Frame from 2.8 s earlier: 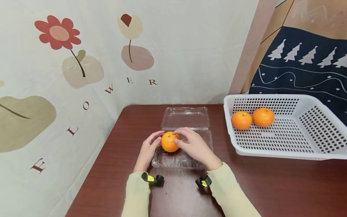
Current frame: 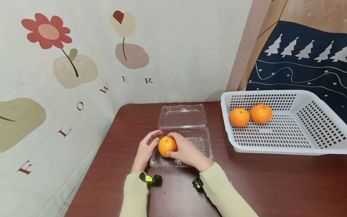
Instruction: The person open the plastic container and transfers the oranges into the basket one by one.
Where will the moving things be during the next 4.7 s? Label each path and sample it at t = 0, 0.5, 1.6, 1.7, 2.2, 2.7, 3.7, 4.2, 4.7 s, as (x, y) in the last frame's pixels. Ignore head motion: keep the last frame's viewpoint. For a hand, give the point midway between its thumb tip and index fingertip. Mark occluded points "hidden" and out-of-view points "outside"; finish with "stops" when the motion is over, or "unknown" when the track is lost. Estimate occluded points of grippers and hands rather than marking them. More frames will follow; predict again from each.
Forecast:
orange: (168, 146) (168, 147) (174, 150) (173, 150) (175, 143) (174, 145) (178, 146) (182, 143) (185, 140)
right hand: (161, 145) (161, 146) (166, 149) (166, 148) (167, 141) (166, 142) (170, 143) (175, 140) (178, 137)

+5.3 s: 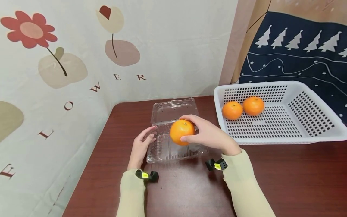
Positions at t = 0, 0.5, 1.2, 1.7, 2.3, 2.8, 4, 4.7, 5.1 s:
orange: (182, 132) (183, 130) (186, 126) (192, 119) (204, 114) (216, 107) (229, 102) (239, 97) (236, 98)
right hand: (175, 130) (177, 127) (180, 123) (189, 116) (202, 110) (212, 101) (221, 100) (230, 96) (228, 97)

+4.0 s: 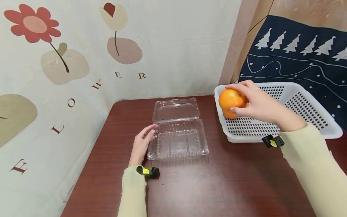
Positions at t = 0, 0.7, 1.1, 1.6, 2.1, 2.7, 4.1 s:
orange: (232, 101) (240, 97) (237, 98) (237, 100) (242, 104) (248, 111) (246, 115)
right hand: (224, 99) (232, 95) (230, 96) (229, 99) (235, 104) (240, 110) (237, 113)

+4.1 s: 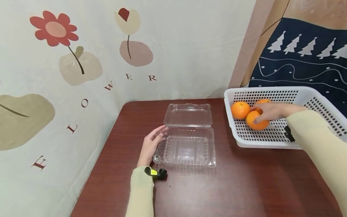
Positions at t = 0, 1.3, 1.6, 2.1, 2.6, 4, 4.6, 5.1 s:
right hand: (248, 117) (250, 121) (250, 120) (252, 120) (254, 111) (240, 112) (229, 121) (225, 127)

